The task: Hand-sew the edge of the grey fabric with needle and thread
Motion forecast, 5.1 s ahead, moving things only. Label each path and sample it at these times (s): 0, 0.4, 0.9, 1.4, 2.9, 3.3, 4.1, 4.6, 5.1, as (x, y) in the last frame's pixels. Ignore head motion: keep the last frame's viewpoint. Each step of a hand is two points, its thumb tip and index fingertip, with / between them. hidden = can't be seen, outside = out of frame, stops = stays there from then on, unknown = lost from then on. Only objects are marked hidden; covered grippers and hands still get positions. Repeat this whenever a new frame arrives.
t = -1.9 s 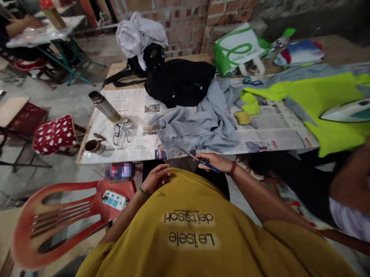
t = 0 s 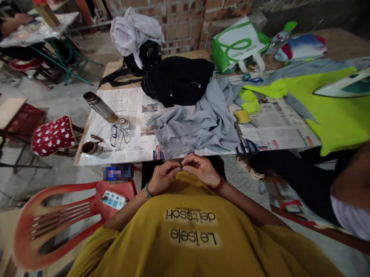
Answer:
grey thread spool: (254, 123) (254, 123) (254, 123) (254, 123) hidden (218, 142) (176, 155) (180, 156) (178, 163)
left hand: (181, 169)/(181, 169) (180, 169)/(181, 169) (186, 166)/(184, 168) (165, 145)/(165, 142) (152, 141)/(154, 141) (148, 139)/(150, 137) (178, 159)/(177, 157) (176, 156)/(176, 160) (175, 157)/(178, 150)
right hand: (182, 167)/(183, 165) (191, 163)/(193, 166) (184, 164)/(184, 165) (226, 133)/(227, 135) unknown

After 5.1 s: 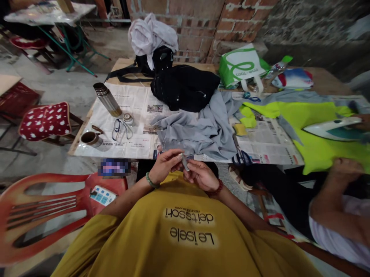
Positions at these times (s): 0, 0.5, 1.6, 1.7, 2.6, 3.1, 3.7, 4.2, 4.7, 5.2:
grey thread spool: (185, 162) (189, 159) (193, 160) (193, 160) (191, 163) (194, 162) (200, 165) (209, 158) (214, 157) (220, 160)
left hand: (181, 157)/(182, 151) (184, 164)/(180, 160) (187, 164)/(185, 163) (186, 163)/(185, 162) (185, 160)/(182, 164) (183, 160)/(181, 165) (173, 157)/(171, 160) (155, 154)/(154, 157) (140, 150)/(138, 151) (133, 146)/(130, 147)
right hand: (188, 164)/(183, 166) (192, 161)/(191, 156) (190, 163)/(188, 161) (189, 163)/(189, 164) (191, 163)/(187, 156) (197, 159)/(191, 157) (198, 161)/(198, 161) (207, 158)/(207, 157) (211, 158)/(212, 159) (217, 161)/(218, 159)

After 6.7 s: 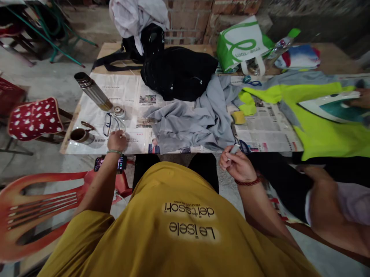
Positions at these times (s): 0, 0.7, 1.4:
grey thread spool: (234, 151) (198, 154) (212, 153)
left hand: (126, 137)/(123, 132) (191, 164)/(196, 159) (167, 146)/(169, 148)
right hand: (226, 154)/(227, 151) (193, 158)/(193, 156) (211, 152)/(209, 151)

